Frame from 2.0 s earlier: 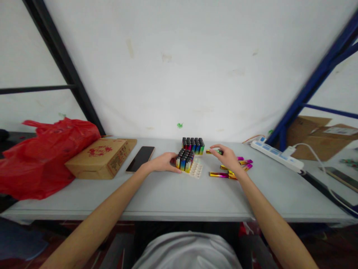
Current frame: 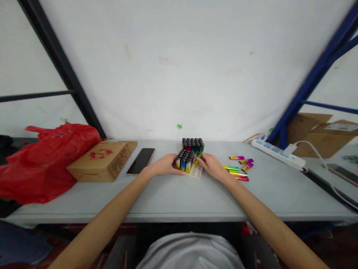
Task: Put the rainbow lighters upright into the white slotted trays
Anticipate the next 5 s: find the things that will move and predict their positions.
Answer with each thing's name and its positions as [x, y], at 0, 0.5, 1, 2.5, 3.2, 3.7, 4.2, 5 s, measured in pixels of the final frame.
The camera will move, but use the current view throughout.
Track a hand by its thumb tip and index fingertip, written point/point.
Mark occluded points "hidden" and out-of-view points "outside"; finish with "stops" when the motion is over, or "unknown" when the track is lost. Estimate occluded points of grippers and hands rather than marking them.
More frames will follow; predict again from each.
purple and gold lighter: [237, 158] [232, 155] [228, 153] [209, 154] [206, 152] [199, 160] [197, 159] [197, 159]
purple and gold lighter: [246, 161] [246, 161] [246, 161] [246, 161] [246, 161] [246, 161] [246, 161] [216, 150]
right hand: [195, 159]/[199, 163] [219, 149]/[219, 149] [220, 157]/[219, 159] [202, 151]/[208, 161] [203, 151]/[205, 158] [197, 157]/[201, 163] [195, 162]/[202, 167] [213, 153]/[213, 152]

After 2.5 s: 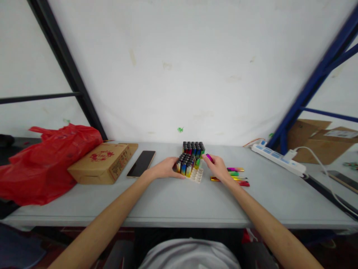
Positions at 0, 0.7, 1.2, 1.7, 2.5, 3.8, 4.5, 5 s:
purple and gold lighter: [210, 158] [207, 156] [200, 165] [197, 163] [197, 163] [197, 163] hidden hidden
purple and gold lighter: [248, 166] [248, 166] [248, 166] [248, 166] [217, 154] [206, 163] [196, 165] [196, 165]
green and gold lighter: [234, 173] [234, 173] [234, 173] [234, 173] [234, 173] [234, 173] [234, 173] [227, 174]
right hand: [203, 155]/[208, 165] [204, 155]/[205, 162] [198, 161]/[202, 167] [196, 166]/[202, 171] [213, 157]/[213, 157] [202, 160]/[207, 167] [200, 164]/[206, 169] [229, 183]/[226, 169]

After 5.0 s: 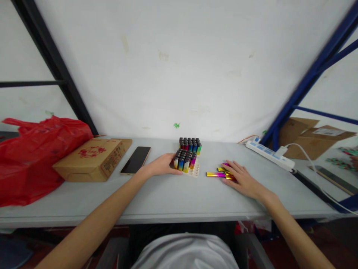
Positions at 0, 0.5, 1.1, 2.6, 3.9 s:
purple and gold lighter: [228, 163] [223, 160] [213, 142] [209, 153] [194, 159]
right hand: [224, 178]/[221, 165] [224, 158]/[220, 152] [215, 143]/[214, 138] [202, 151]/[208, 159] [192, 163]/[197, 167]

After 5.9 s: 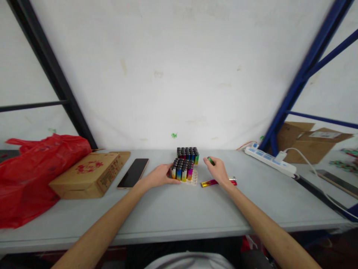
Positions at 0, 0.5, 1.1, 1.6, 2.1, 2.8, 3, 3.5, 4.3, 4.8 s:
green and gold lighter: [211, 161] [202, 164] [192, 174] [190, 174] [186, 176] stops
purple and gold lighter: [210, 183] [210, 183] [210, 183] [210, 183] [210, 183] [210, 183] [210, 183] [201, 169] [200, 163] [202, 161]
right hand: [204, 157]/[211, 167] [198, 163]/[200, 169] [193, 172]/[194, 174] [190, 176]/[197, 180] [226, 173]/[224, 172] [227, 183]/[223, 174] [224, 182]/[220, 174] [203, 169]/[201, 166] [193, 159]/[198, 170] [197, 160]/[200, 167]

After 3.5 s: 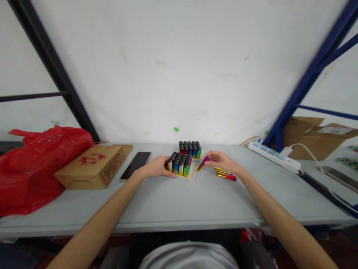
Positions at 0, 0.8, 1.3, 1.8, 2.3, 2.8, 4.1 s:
purple and gold lighter: [204, 163] [203, 157] [205, 156] [197, 163] stops
silver and gold lighter: [224, 171] [224, 171] [224, 171] [224, 171] [224, 171] [224, 171] [205, 158]
right hand: [205, 164]/[203, 161] [195, 154]/[200, 164] [199, 154]/[202, 162] [195, 159]/[197, 165] [193, 163]/[194, 165] [225, 169]/[225, 168] [199, 156]/[208, 165]

